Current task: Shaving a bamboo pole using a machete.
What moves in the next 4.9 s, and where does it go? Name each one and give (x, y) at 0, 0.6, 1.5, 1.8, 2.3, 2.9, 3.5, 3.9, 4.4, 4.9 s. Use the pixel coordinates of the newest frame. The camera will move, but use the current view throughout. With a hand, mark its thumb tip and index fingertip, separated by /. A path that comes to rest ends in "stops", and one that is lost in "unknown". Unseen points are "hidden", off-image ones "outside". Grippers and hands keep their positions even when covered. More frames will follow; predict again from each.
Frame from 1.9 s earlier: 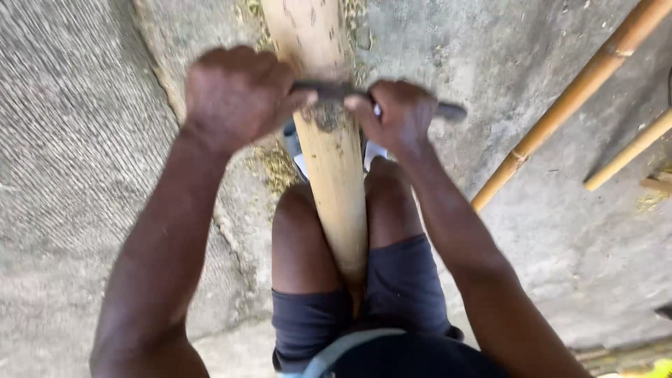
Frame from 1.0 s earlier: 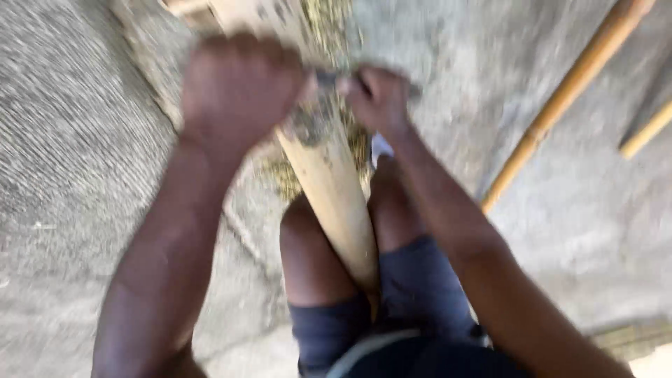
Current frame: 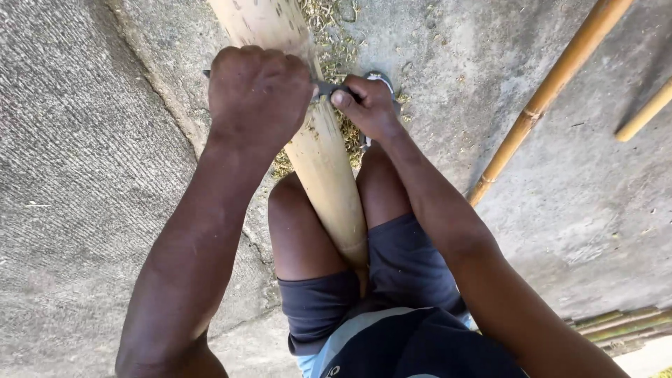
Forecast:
machete: (320, 89) (325, 79) (346, 56) (344, 69) (302, 118) (330, 139) (312, 100) (299, 73) (311, 94) (305, 83)
thick pale bamboo pole: (313, 149) (302, 120) (307, 156) (301, 164) (310, 160) (310, 150) stops
left hand: (303, 85)/(280, 90) (329, 144)/(318, 121) (344, 194)/(286, 172) (323, 212)/(307, 174) (332, 197)/(302, 160) (298, 152)/(261, 130) (273, 103)/(237, 124) (281, 109)/(236, 126) (270, 104)/(228, 118) (269, 97)/(230, 109)
right hand: (333, 94)/(345, 102) (353, 95)/(361, 100) (331, 89)/(333, 95) (331, 113)/(335, 115) (327, 130)/(341, 113) (331, 143)/(348, 117) (315, 100)/(352, 88) (320, 89)/(356, 84) (312, 96)/(349, 87) (312, 91)/(348, 84)

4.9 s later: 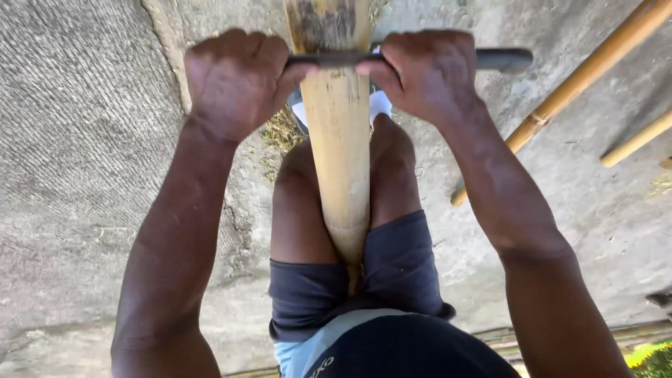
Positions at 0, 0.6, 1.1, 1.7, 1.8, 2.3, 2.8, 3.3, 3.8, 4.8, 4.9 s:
machete: (355, 60) (356, 61) (356, 67) (345, 53) (352, 74) (360, 80) (359, 119) (353, 104) (365, 109) (338, 62) (335, 24)
left hand: (312, 68)/(261, 74) (334, 80)/(284, 89) (340, 57)/(291, 69) (338, 64)/(285, 71) (344, 78)/(288, 92) (347, 68)/(294, 84) (354, 122)/(305, 138) (339, 117)/(284, 130) (285, 106)/(275, 115) (289, 67)/(230, 68) (291, 64)/(233, 69)
right hand: (359, 71)/(400, 70) (366, 82)/(403, 84) (369, 79)/(404, 83) (366, 83)/(400, 87) (366, 85)/(396, 89) (370, 81)/(403, 89) (369, 119)/(400, 121) (366, 115)/(401, 115) (380, 113)/(397, 72) (373, 51)/(407, 57) (371, 50)/(406, 56)

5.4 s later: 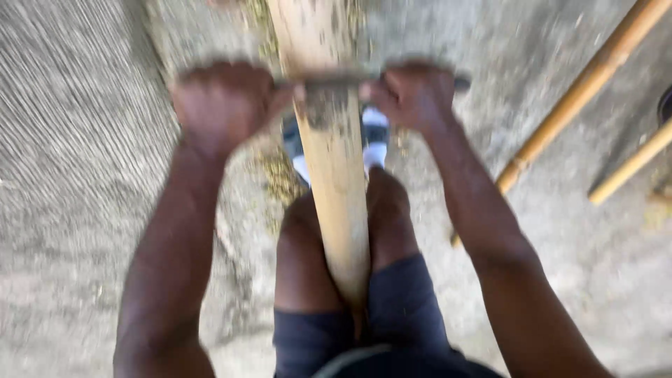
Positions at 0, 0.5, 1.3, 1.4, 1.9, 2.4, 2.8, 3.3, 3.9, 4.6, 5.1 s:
machete: (334, 81) (335, 110) (336, 110) (338, 87) (340, 67) (345, 81) (348, 74) (341, 89) (337, 92) (347, 61) (350, 72)
left hand: (303, 105)/(253, 116) (301, 97)/(248, 102) (302, 96)/(248, 103) (301, 103)/(252, 110) (315, 89)/(258, 99) (324, 90)/(266, 95) (334, 86)/(276, 76) (323, 82)/(265, 76) (315, 88)/(259, 86) (303, 86)/(274, 65) (322, 69)/(291, 51)
right hand: (360, 95)/(396, 101) (361, 93)/(399, 102) (364, 101)/(403, 111) (365, 94)/(404, 103) (370, 87)/(403, 91) (370, 91)/(393, 102) (366, 97)/(387, 109) (368, 100)/(390, 113) (362, 109)/(388, 117) (374, 93)/(404, 109) (372, 95)/(399, 114)

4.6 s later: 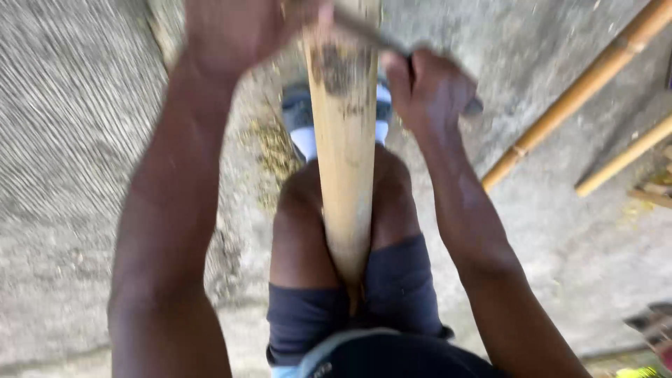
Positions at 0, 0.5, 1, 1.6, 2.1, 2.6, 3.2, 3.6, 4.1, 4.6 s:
machete: (362, 31) (365, 43) (371, 69) (374, 79) (376, 87) (369, 31) (375, 62) (372, 44) (372, 66) (375, 75)
left hand: (317, 53)/(286, 29) (341, 34)/(306, 14) (343, 44)/(310, 21) (343, 60)/(310, 36) (345, 81)/(311, 61) (325, 31)/(303, 8) (338, 52)/(304, 37) (329, 34)/(308, 1) (335, 48)/(307, 25) (341, 67)/(311, 45)
right hand: (386, 69)/(414, 89) (384, 71)/(409, 94) (394, 79)/(414, 103) (394, 89)/(414, 108) (396, 111)/(418, 128) (395, 65)/(425, 87) (394, 90)/(418, 110) (391, 65)/(419, 89) (394, 80)/(419, 99) (396, 92)/(422, 112)

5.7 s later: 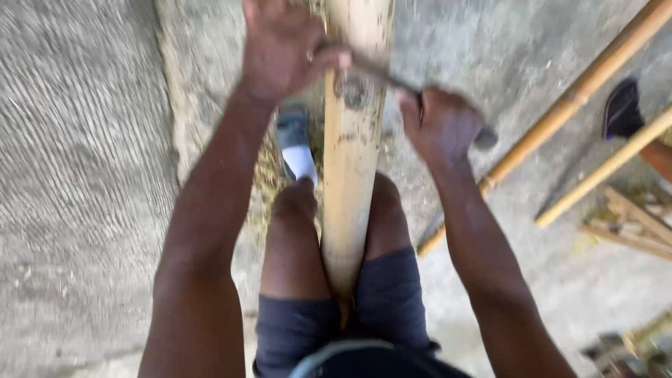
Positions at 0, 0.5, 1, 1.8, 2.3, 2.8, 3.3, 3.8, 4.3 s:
machete: (383, 76) (388, 58) outside (340, 112) (364, 70) (372, 78) (383, 66) (358, 44) (368, 32)
thick pale bamboo pole: (351, 155) (351, 155) (351, 155) (356, 160) (360, 165) (372, 176) (372, 171) (378, 164) (374, 164)
left hand: (347, 60)/(315, 42) (347, 49)/(320, 27) unknown
right hand: (402, 83)/(425, 106) (409, 71)/(436, 94) (412, 37)/(435, 62) (369, 122)/(390, 132) (387, 103)/(393, 125) (387, 114)/(399, 123) (394, 87)/(393, 88) (379, 53)/(375, 71) (383, 49)/(381, 63)

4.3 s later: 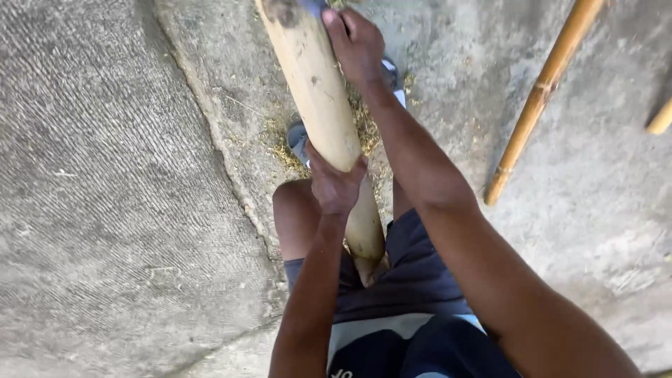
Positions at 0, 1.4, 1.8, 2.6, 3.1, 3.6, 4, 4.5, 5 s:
machete: (314, 6) hidden (321, 5) (328, 5) (331, 11) (333, 18) (336, 24) (332, 68) (335, 105)
thick pale bamboo pole: (328, 121) (334, 122) (330, 115) (331, 114) (333, 117) (333, 126) (333, 129) (319, 108) (325, 99)
left hand: (365, 158)/(308, 136) (367, 152)/(306, 131) (366, 152)/(305, 131) (366, 149)/(303, 130) (366, 149)/(302, 129) (366, 145)/(306, 125) (365, 141)/(306, 123) (362, 139)/(313, 123) (378, 167)/(324, 155)
right hand: (331, 15)/(342, 30) (342, 6)/(349, 14) (334, 10)/(339, 17) (335, 11)/(342, 23) (333, 15)/(339, 21) unknown

